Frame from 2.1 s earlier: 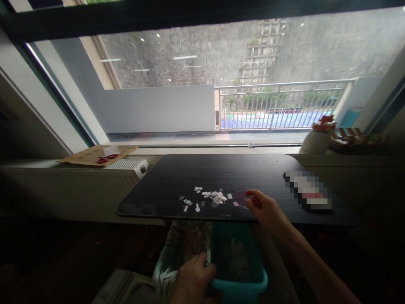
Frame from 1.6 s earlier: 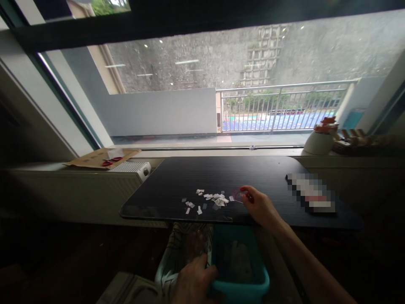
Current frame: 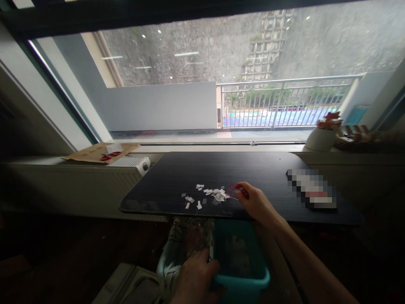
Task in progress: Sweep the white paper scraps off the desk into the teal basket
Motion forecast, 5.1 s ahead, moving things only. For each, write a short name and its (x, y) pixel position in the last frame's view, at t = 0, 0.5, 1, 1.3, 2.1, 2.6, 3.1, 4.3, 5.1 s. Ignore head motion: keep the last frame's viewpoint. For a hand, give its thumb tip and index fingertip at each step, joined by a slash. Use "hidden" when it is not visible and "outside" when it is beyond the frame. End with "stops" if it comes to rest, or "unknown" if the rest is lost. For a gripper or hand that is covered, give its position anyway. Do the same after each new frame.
translucent pink plastic scraper: (235, 191) (242, 192) (242, 194) (238, 200) (224, 201) (219, 204) (227, 193) (246, 195) (236, 195)
teal plastic basket: (240, 257) (238, 258) (254, 261) (257, 262) (260, 261) (251, 259) (245, 258) (242, 258) (240, 259)
pale basket with striped liner: (187, 247) (185, 248) (196, 247) (198, 248) (200, 249) (194, 249) (192, 250) (188, 247) (188, 248)
left hand: (217, 296)/(215, 280) (218, 295)/(215, 279) (230, 301)/(225, 283) (235, 300)/(229, 280) outside/(231, 280) (229, 297)/(223, 277) (219, 294)/(217, 278) stops
right hand: (241, 192)/(237, 188) (246, 192)/(242, 188) (246, 197)/(243, 193) (242, 202)/(238, 197) (230, 201)/(224, 199) (228, 206)/(222, 202) (232, 193)/(228, 189) (252, 196)/(247, 192) (242, 196)/(238, 193)

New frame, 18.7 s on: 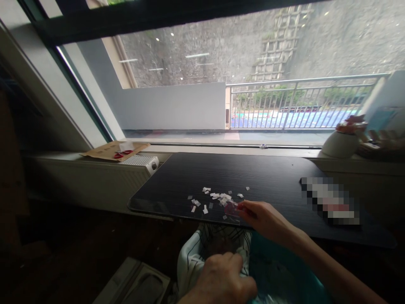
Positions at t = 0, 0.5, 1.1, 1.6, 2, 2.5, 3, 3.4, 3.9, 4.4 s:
translucent pink plastic scraper: (234, 209) (241, 205) (241, 202) (244, 209) (241, 216) (256, 189) (238, 201) (235, 198) (233, 203) (229, 210)
teal plastic basket: (282, 274) (281, 271) (281, 273) (283, 273) (285, 276) (282, 273) (279, 271) (275, 270) stops
left hand: (247, 294)/(241, 289) (247, 293)/(241, 290) (247, 299)/(243, 291) (244, 296)/(243, 291) (249, 296)/(243, 294) (248, 294)/(241, 291) (244, 293)/(239, 290) (238, 294)/(233, 291) (242, 295)/(236, 291) (241, 290)/(237, 287)
right hand: (242, 214)/(239, 216) (248, 206)/(245, 207) (250, 210)/(247, 211) (253, 214)/(247, 213) (251, 219)/(248, 221) (262, 193)/(258, 193) (246, 204)/(240, 204) (243, 198)/(241, 201) (242, 205)/(238, 208) (240, 213)/(237, 219)

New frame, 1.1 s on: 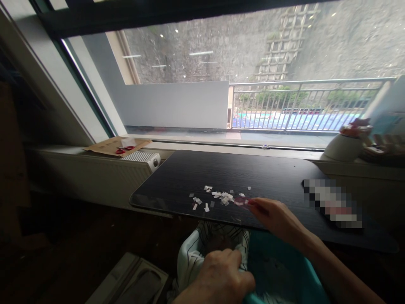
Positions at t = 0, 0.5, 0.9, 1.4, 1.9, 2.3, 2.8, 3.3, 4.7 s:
translucent pink plastic scraper: (242, 202) (245, 209) (242, 216) (257, 190) (240, 201) (236, 198) (234, 203) (230, 209) (251, 218)
left hand: (246, 298)/(242, 290) (244, 296)/(242, 290) (248, 296)/(242, 293) (247, 293)/(240, 290) (243, 292)/(238, 289) (237, 294)/(232, 290) (241, 294)/(235, 290) (241, 289)/(236, 286) (243, 284)/(237, 287)
right hand: (251, 210)/(248, 211) (254, 214)/(248, 213) (252, 219)/(249, 221) (263, 193)/(259, 194) (247, 204)/(241, 204) (245, 198)/(242, 201) (243, 205)/(239, 208) (241, 213)/(237, 219) (261, 222)/(257, 226)

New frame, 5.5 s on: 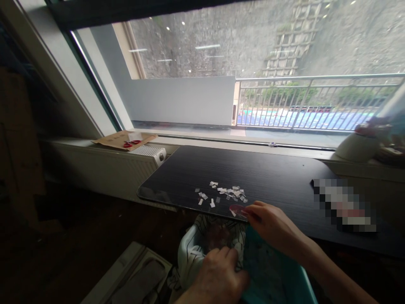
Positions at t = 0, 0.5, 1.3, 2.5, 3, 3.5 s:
translucent pink plastic scraper: (239, 209) (264, 223) (248, 202) (234, 204) (232, 204) (226, 204)
teal plastic basket: (275, 269) (251, 261) (269, 268) (272, 268) (231, 255) (234, 256)
pale basket with striped liner: (211, 247) (187, 244) (203, 244) (207, 244) (174, 243) (174, 244)
left hand: (247, 301)/(236, 284) (222, 295)/(217, 274) outside/(232, 282) outside/(233, 285) (206, 280)/(202, 266) (207, 287)/(201, 270)
right hand: (250, 214)/(248, 222) (280, 226)/(282, 239) (257, 209)/(252, 211) (242, 206)/(239, 210) (243, 208)/(238, 210) (237, 208)/(234, 212)

